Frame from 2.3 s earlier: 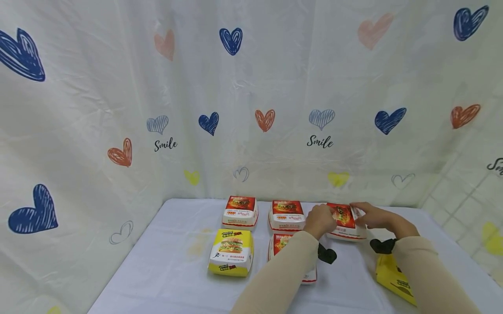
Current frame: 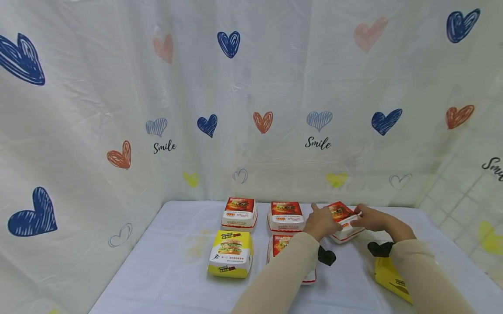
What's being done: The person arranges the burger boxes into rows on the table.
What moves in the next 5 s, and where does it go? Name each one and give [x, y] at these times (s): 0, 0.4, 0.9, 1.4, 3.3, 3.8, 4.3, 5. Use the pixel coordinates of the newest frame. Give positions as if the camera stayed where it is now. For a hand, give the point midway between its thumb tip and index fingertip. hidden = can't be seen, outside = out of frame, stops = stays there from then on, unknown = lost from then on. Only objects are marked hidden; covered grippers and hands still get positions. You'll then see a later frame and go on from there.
left hand: [344, 225] [342, 224] [339, 225] [340, 224] [336, 219] [336, 219] [341, 218] [391, 249]
right hand: [361, 219] [360, 218] [359, 217] [358, 218] [355, 219] [356, 218] [370, 213] [426, 243]

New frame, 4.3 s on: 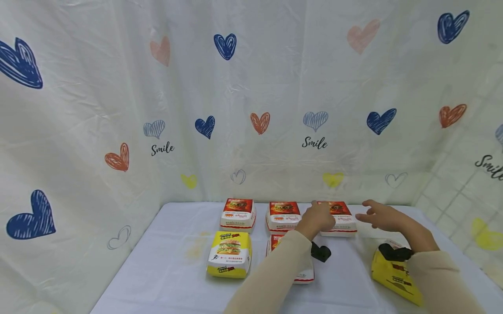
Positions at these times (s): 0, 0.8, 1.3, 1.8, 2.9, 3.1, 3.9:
yellow burger box: [402, 273] [402, 273] [403, 272] [398, 271] [385, 268] stops
left hand: [339, 217] [388, 246] [388, 267] [384, 267] [373, 258] [373, 258] [369, 254]
right hand: [367, 212] [421, 240] [418, 253] [411, 252] [397, 251] stops

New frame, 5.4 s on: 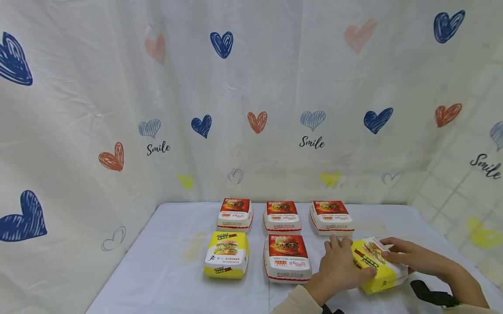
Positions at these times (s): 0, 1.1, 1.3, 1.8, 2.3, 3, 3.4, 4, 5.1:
yellow burger box: [377, 265] [375, 263] [374, 263] [373, 263] [372, 263] [371, 263] [369, 262] stops
left hand: [373, 259] [371, 259] [370, 259] [369, 257] [369, 258] [367, 259] [365, 258] [362, 257] [354, 257]

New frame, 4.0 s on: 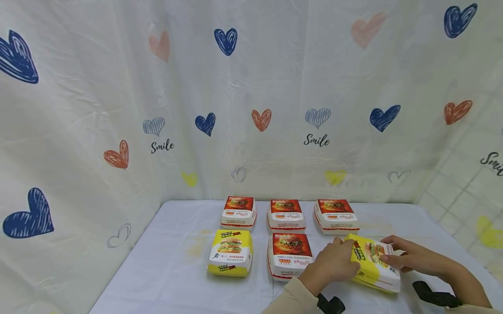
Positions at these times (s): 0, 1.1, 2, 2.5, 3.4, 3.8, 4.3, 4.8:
yellow burger box: [373, 263] [372, 261] [371, 262] [370, 261] [365, 260] [362, 259] stops
left hand: [367, 257] [359, 256] [355, 252] [359, 250] [359, 250] [357, 249] stops
right hand: [388, 250] [393, 253] [388, 254] [385, 252] [379, 247] [377, 246] stops

